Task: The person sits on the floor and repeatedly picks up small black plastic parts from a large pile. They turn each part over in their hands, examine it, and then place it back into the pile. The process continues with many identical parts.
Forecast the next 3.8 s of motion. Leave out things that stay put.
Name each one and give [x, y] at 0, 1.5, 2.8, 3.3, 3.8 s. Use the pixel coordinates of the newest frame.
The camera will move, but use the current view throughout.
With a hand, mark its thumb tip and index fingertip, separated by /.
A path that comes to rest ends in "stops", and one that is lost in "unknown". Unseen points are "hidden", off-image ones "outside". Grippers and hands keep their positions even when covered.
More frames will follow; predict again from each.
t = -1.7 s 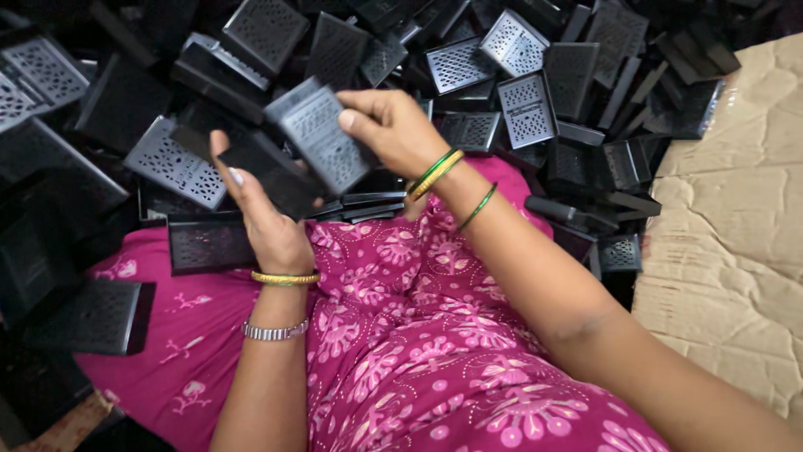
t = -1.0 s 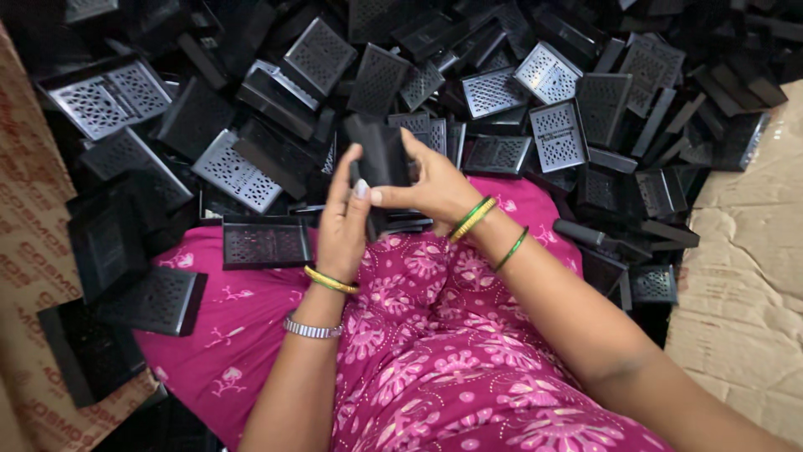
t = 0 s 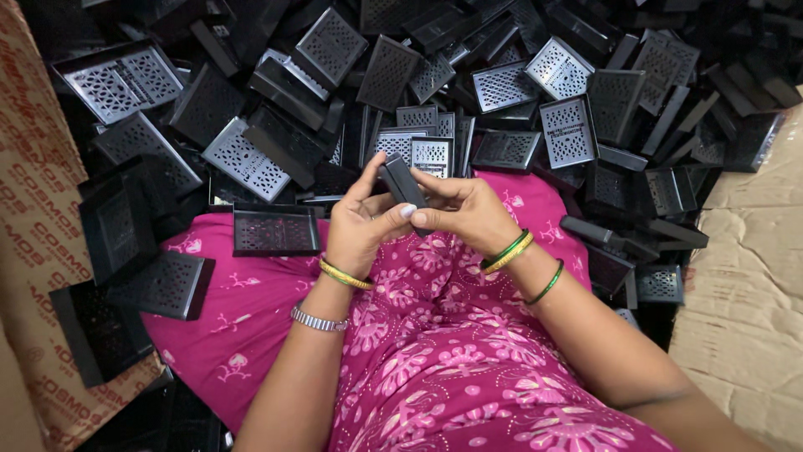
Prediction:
black perforated plastic case half: [507, 149] [507, 149] [344, 171] [350, 182] [357, 199]
black perforated plastic case half: [430, 158] [430, 158] [430, 158] [405, 140] [374, 171]
left hand: [405, 208]/[382, 152] [386, 198]/[392, 188] [347, 179]/[365, 167] [315, 181]/[329, 151] [319, 166]/[358, 138]

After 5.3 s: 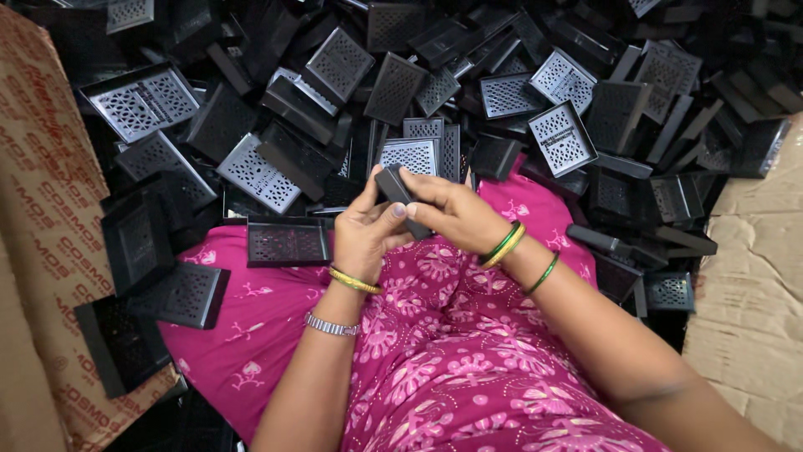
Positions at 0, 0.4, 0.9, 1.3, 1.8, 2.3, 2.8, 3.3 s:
black perforated plastic case half: [391, 196] [439, 253] hidden hidden hidden hidden hidden hidden
black perforated plastic case half: [405, 198] [442, 242] hidden hidden hidden hidden hidden hidden
black plastic case half: hidden hidden hidden hidden [379, 185] [393, 193] [397, 198] [388, 195]
black perforated plastic case half: [563, 80] [563, 80] [563, 80] [563, 80] [563, 80] [541, 78] [414, 193] [411, 190]
left hand: [396, 203]/[380, 166] [432, 234]/[446, 220] [396, 204]/[404, 191] [391, 189]/[401, 186] [373, 186]/[372, 164] [387, 184]/[371, 158] [404, 197]/[384, 158] [390, 194]/[372, 165]
right hand: [411, 214]/[400, 177] [462, 223]/[451, 203] unknown

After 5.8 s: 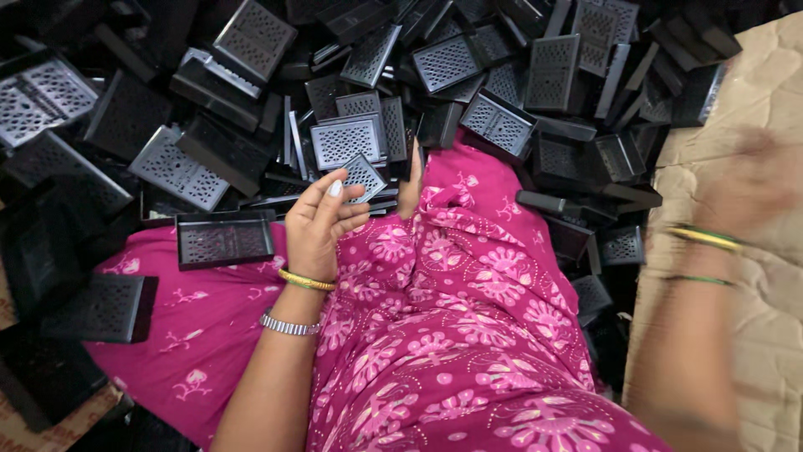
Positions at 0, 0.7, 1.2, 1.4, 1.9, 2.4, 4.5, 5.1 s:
black perforated plastic case half: [346, 142] [341, 153] [351, 167] [357, 177] [357, 192] [349, 193] hidden hidden
black perforated plastic case half: [498, 123] [498, 123] [498, 123] [498, 123] [491, 108] [387, 184] hidden hidden
black perforated plastic case half: hidden hidden hidden hidden hidden hidden [346, 185] [330, 197]
black perforated plastic case half: hidden hidden hidden hidden hidden hidden [424, 168] [393, 154]
left hand: [334, 188]/[344, 173] [323, 180]/[336, 173] [316, 183]/[313, 169] [342, 185]/[351, 168] [335, 186]/[331, 154] [333, 193]/[331, 155] [359, 213]/[326, 183] [333, 194]/[317, 168]
right hand: [722, 134]/[734, 134] [337, 129]/[339, 116] [365, 131]/[371, 128] [380, 162]/[384, 160] [483, 136]/[499, 123] [402, 169]/[399, 152] [713, 142]/[717, 143] [415, 149]/[418, 141]

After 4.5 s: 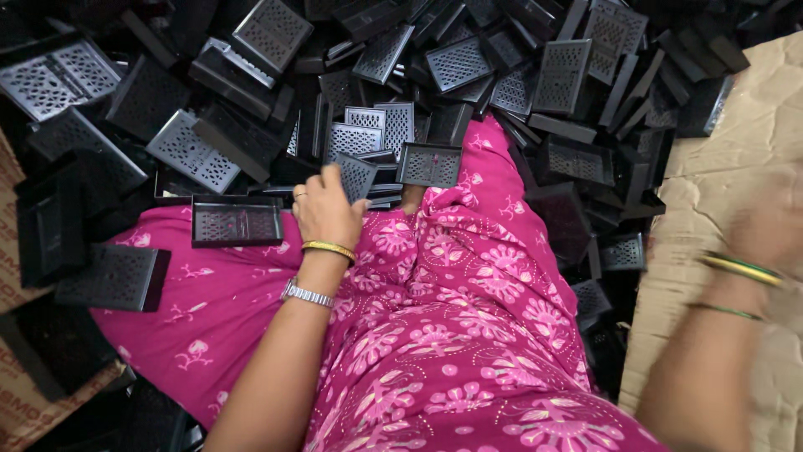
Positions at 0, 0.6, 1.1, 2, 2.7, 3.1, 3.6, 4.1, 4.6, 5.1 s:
black perforated plastic case half: [353, 177] [336, 187] [351, 203] [346, 175] [353, 179] [396, 232] hidden hidden hidden hidden
black perforated plastic case half: [429, 164] [399, 148] [370, 187] [373, 175] [370, 179] [403, 224] hidden hidden hidden hidden
black perforated plastic case half: hidden hidden hidden hidden hidden hidden hidden hidden [404, 136] [379, 159]
left hand: [364, 205]/[333, 174] [339, 184]/[325, 158] [324, 175]/[341, 142] [351, 181]/[329, 149] [363, 192]/[342, 151] [390, 215]/[403, 203] [358, 191]/[369, 191] [360, 188]/[369, 191] [365, 186]/[372, 188] [361, 180]/[375, 179]
right hand: [715, 149]/[719, 150] [421, 143]/[424, 135] [377, 195]/[379, 178] [381, 192]/[375, 161] [377, 203]/[367, 167] [408, 196]/[397, 175] unknown

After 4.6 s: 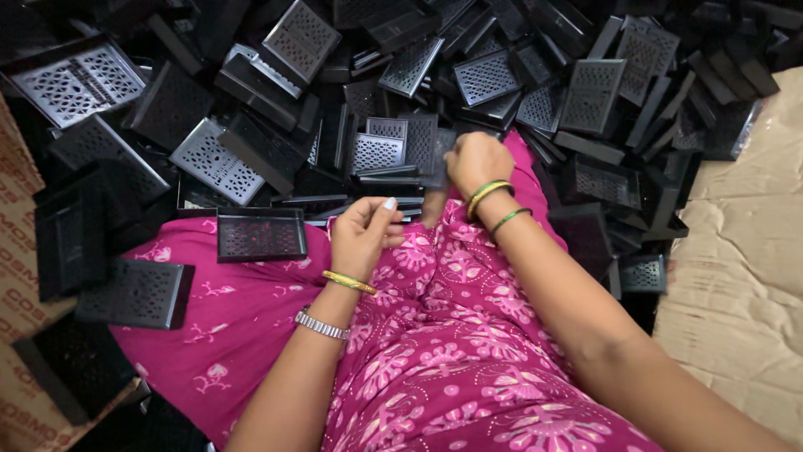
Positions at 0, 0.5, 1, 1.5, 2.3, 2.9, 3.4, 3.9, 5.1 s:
black perforated plastic case half: [430, 153] [405, 176] [377, 203] [384, 191] [376, 191] [400, 219] hidden hidden hidden
black perforated plastic case half: [486, 78] [486, 78] [486, 78] [423, 139] [394, 189] [407, 214] hidden hidden hidden
left hand: [388, 202]/[395, 204] [384, 196]/[398, 195] [334, 184]/[372, 156] [365, 189]/[356, 161] [382, 197]/[359, 162] [397, 208]/[405, 191] [378, 203]/[385, 194] [375, 197]/[385, 195] [355, 183]/[341, 157]
right hand: [442, 143]/[459, 144] [454, 124]/[463, 121] [462, 83]/[475, 50] [444, 145]/[447, 99] [416, 214]/[404, 190] [421, 220]/[416, 190] unknown

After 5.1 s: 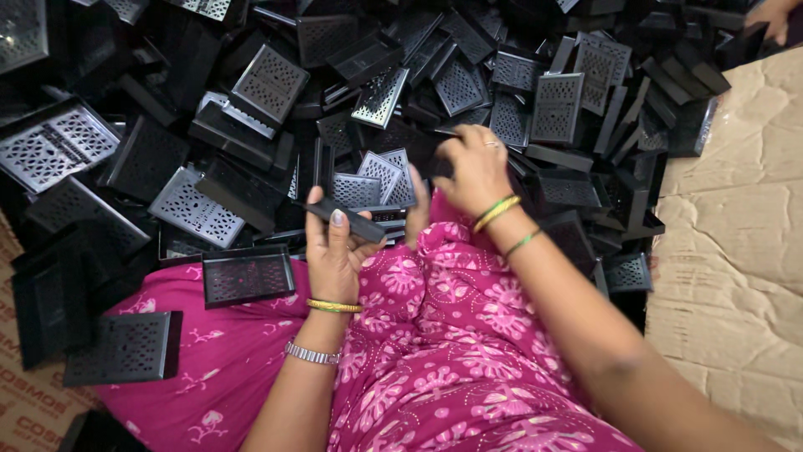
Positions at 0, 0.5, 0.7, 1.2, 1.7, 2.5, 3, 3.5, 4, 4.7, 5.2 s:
black plastic case half: [348, 220] [361, 224] [365, 220] [366, 222] [375, 227] hidden hidden hidden hidden hidden hidden
black plastic case half: [442, 163] [439, 162] [389, 204] [382, 218] [386, 224] hidden hidden hidden hidden hidden hidden
black plastic case half: hidden hidden hidden hidden hidden hidden hidden [371, 210] [359, 220] [364, 225] [372, 228]
black perforated plastic case half: [557, 108] [557, 108] [557, 108] [557, 108] [557, 108] [557, 108] [557, 108] [557, 108] [555, 99] [390, 221] [386, 224]
left hand: [336, 216]/[320, 191] [336, 213]/[337, 188] [356, 218]/[340, 187] [370, 223]/[355, 192] [371, 222]/[378, 206] [360, 228]/[367, 214] [329, 221]/[337, 210] [347, 219]/[359, 218] [351, 218]/[334, 188] [362, 225]/[338, 189] [376, 232]/[359, 198]
right hand: [432, 185]/[438, 157] [450, 175]/[469, 161] [425, 215]/[417, 203] [403, 238]/[392, 217] [397, 271]/[395, 233] [711, 143]/[729, 126] [720, 176]/[723, 172] [395, 211]/[402, 211] [512, 112]/[549, 82] [391, 233]/[379, 206] [395, 237]/[382, 212]

